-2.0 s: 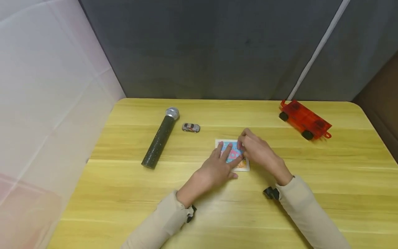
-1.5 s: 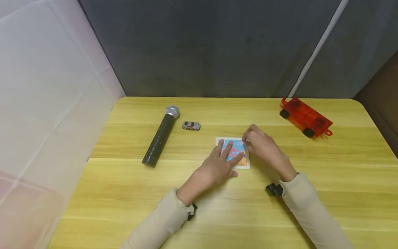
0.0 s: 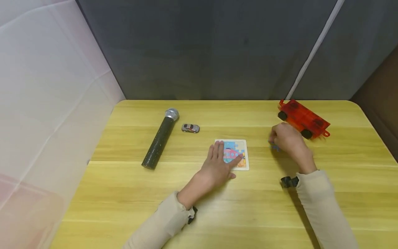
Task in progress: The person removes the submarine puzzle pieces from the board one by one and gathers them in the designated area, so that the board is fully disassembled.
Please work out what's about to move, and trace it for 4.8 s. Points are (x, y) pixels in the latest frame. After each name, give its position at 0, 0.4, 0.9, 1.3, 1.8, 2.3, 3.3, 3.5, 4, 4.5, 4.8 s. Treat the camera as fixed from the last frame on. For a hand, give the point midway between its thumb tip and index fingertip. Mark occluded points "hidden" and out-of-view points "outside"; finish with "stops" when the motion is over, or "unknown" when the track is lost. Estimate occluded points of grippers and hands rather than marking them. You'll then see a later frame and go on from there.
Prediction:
blue edge puzzle piece: (230, 145) (230, 145) (230, 144) (248, 140) (262, 143) stops
blue corner puzzle piece with pink spot: hidden hidden hidden hidden hidden hidden (221, 146) (221, 145) (234, 142) (250, 144) (249, 144)
left hand: (230, 164) (230, 164) (230, 164) (229, 163) (230, 163) (229, 163) (224, 171) unknown
right hand: (260, 141) (227, 146) (226, 145) (241, 137) (256, 142) unknown

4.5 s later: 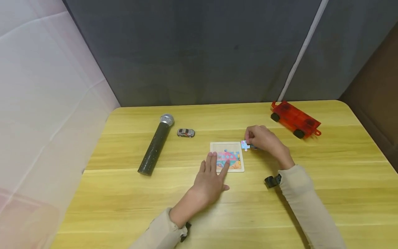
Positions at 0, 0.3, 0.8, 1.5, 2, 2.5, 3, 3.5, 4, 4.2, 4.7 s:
pink and blue edge puzzle piece: (236, 156) (236, 156) (236, 156) (238, 155) (279, 159) (274, 157) stops
pink center puzzle piece: (227, 156) (227, 156) (227, 156) (227, 156) (227, 156) (227, 156) (227, 156) (225, 156) (229, 154) (251, 155) (262, 157)
right hand: (238, 141) (235, 141) (228, 157) (230, 151) (270, 156) (269, 153) (241, 151) (218, 152) (221, 148) (240, 147) (252, 152)

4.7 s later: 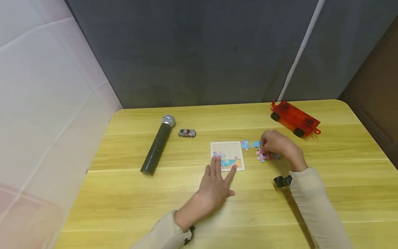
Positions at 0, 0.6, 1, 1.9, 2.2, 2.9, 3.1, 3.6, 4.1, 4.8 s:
pastel pink edge puzzle piece: (218, 154) (218, 154) (218, 154) (218, 156) (218, 155) (236, 150) (250, 154) (247, 155) stops
right hand: (252, 152) (231, 149) (214, 160) (213, 160) (214, 158) (229, 147) (241, 152) (240, 152) (228, 163) (230, 160)

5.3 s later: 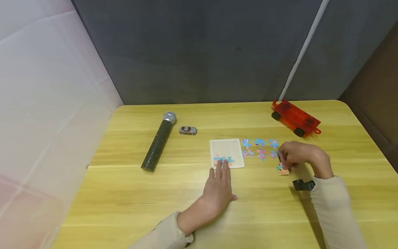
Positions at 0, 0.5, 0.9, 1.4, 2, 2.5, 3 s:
blue and orange edge puzzle piece: (228, 160) (228, 160) (228, 160) (227, 162) (251, 158) (266, 167) (262, 167)

